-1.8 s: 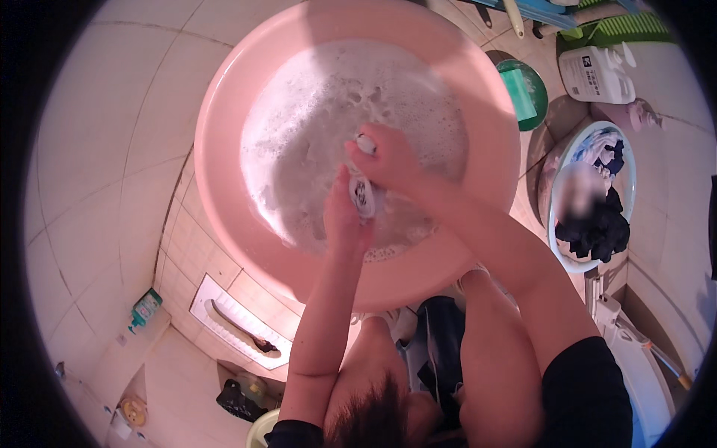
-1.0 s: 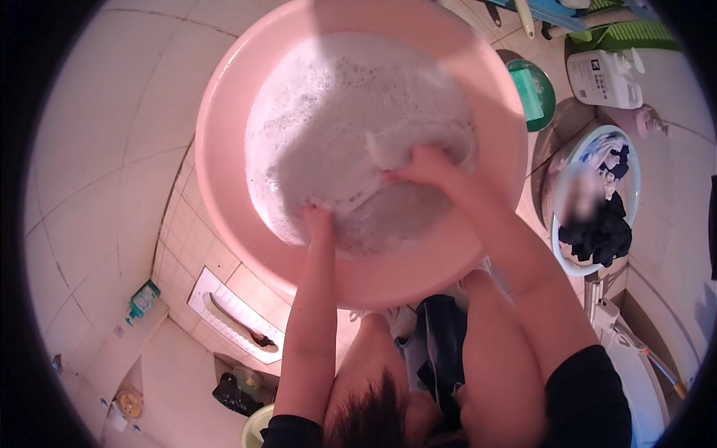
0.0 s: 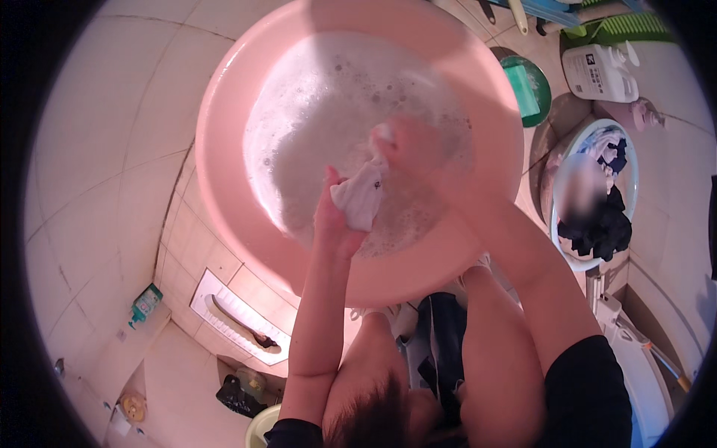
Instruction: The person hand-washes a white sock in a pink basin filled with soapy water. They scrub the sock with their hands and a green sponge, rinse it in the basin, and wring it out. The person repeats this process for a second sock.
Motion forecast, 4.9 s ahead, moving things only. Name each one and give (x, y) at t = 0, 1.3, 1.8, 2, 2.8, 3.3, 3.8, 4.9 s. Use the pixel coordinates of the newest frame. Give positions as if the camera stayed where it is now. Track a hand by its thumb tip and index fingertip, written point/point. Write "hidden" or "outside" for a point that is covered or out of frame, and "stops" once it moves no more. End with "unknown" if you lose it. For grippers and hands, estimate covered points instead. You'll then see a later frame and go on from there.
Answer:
white sock: (362, 190) (367, 171) (344, 214) (340, 187) (360, 192) (361, 186) (333, 201) (361, 178)
left hand: (336, 174)/(357, 171) (344, 180)/(347, 182) (355, 169)/(366, 162) (346, 162)/(361, 157) (298, 191)/(294, 192) (333, 192)/(325, 190) (342, 169)/(350, 160) (334, 183)/(331, 184)
right hand: (376, 141)/(393, 138) (395, 163)/(398, 152) (328, 229)/(342, 207) (333, 187)/(346, 177) (402, 171)/(411, 163) (393, 183)/(400, 169) (326, 263)/(317, 248) (385, 159)/(386, 151)

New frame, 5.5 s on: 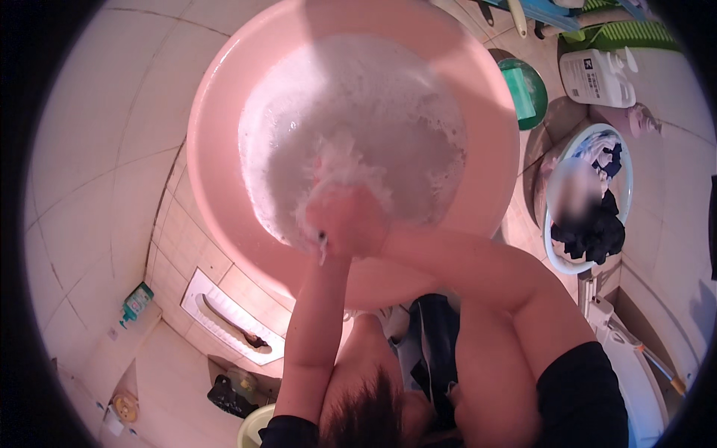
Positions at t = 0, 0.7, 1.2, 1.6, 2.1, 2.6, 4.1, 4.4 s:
white sock: (335, 179) (347, 187) (328, 189) (411, 189) (486, 191) hidden hidden hidden
left hand: (314, 168)/(336, 157) (298, 185)/(306, 179) (325, 229)/(316, 216) (292, 171)/(300, 157) (384, 211)/(373, 194) (399, 198)/(380, 192) (314, 179)/(293, 176) (322, 147)/(310, 131)
right hand: (313, 234)/(322, 223) (373, 168)/(377, 163) (330, 221)/(325, 208) (312, 208)/(311, 196) (489, 209)/(500, 181) (423, 162)/(420, 139) (404, 115)/(405, 110) (393, 87)/(394, 81)

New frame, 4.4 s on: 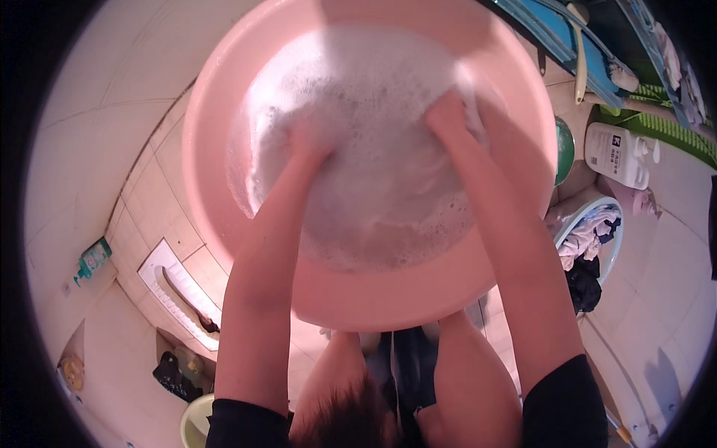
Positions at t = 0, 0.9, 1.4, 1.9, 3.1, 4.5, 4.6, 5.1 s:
white sock: (389, 178) (381, 186) (369, 181) (392, 192) hidden hidden hidden hidden
left hand: (333, 141)/(325, 120) (360, 156)/(393, 162) (353, 167)/(364, 169) (362, 154)/(374, 165) (229, 252)/(212, 243) (245, 319)/(238, 316) (247, 308)/(240, 304) (235, 298)/(227, 293)
right hand: (429, 102)/(431, 95) (338, 235)/(349, 233) (369, 185)/(374, 183) (401, 135)/(407, 143) (506, 191)/(499, 192) (606, 316)/(599, 302) (629, 277)/(624, 264) (553, 309)/(554, 307)

